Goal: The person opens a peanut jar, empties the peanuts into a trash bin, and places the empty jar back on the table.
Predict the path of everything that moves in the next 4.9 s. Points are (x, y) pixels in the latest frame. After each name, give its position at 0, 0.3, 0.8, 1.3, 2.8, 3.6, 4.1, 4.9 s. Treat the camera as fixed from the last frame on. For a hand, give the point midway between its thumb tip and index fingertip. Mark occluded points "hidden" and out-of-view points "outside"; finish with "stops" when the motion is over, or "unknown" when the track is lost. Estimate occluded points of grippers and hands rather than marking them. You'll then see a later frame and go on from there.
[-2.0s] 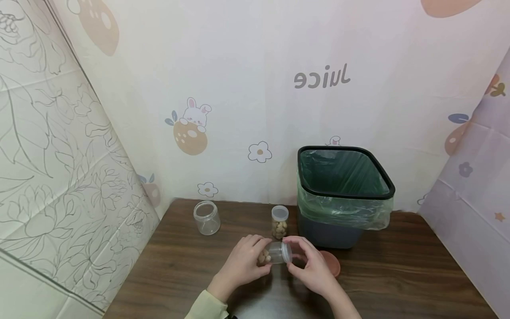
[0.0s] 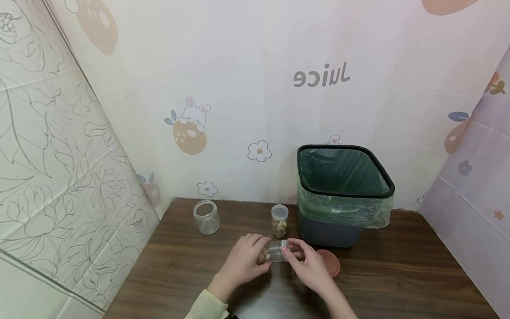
small clear plastic jar: (272, 253) (272, 253) (272, 253) (272, 252) (265, 244) (266, 244) (265, 244) (260, 235)
small translucent jar lid: (284, 250) (284, 250) (285, 251) (289, 250) (298, 260) stops
left hand: (279, 254) (278, 254) (279, 254) (278, 254) (271, 246) (272, 247) (272, 247) (266, 238)
right hand: (292, 245) (291, 247) (292, 248) (294, 249) (301, 262) (301, 262) (301, 260) (329, 239)

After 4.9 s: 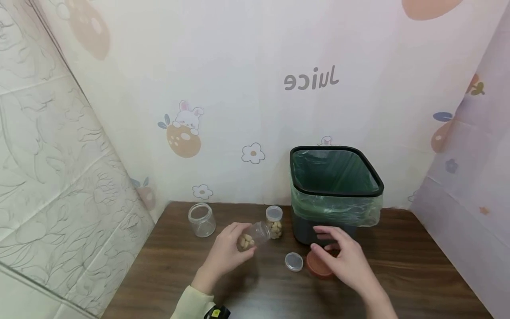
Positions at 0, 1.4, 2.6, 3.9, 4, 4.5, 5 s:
small clear plastic jar: (254, 236) (251, 195) (307, 156) (320, 165) (321, 167) stops
left hand: (261, 239) (260, 197) (313, 150) (324, 160) (324, 161) (326, 163) (327, 165)
right hand: (322, 238) (375, 175) stops

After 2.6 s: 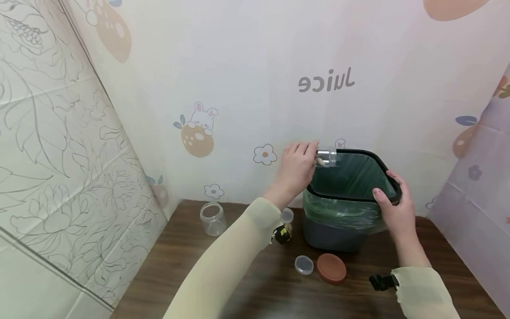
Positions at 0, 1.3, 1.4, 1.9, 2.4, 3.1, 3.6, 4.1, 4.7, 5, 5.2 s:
small clear plastic jar: (320, 159) (333, 168) (334, 170) (334, 171) (335, 174) (335, 179) (338, 181) (332, 172) (335, 173) (332, 165) (323, 159)
left hand: (326, 153) (337, 163) (337, 164) (340, 166) (341, 168) (344, 168) (346, 169) (343, 166) (341, 164) (333, 158) (322, 155)

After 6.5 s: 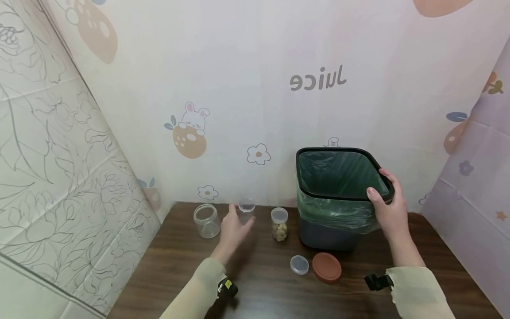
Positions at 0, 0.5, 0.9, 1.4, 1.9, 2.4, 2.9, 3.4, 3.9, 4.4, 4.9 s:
lidded clear jar of peanuts: (280, 224) (280, 224) (280, 224) (280, 224) (280, 224) (280, 224) (278, 222) (278, 221) (279, 221) (278, 222) (271, 216)
left hand: (254, 213) (252, 219) (253, 220) (252, 223) (245, 224) (276, 226) (289, 223) (290, 222) (292, 225) (291, 225) (287, 218)

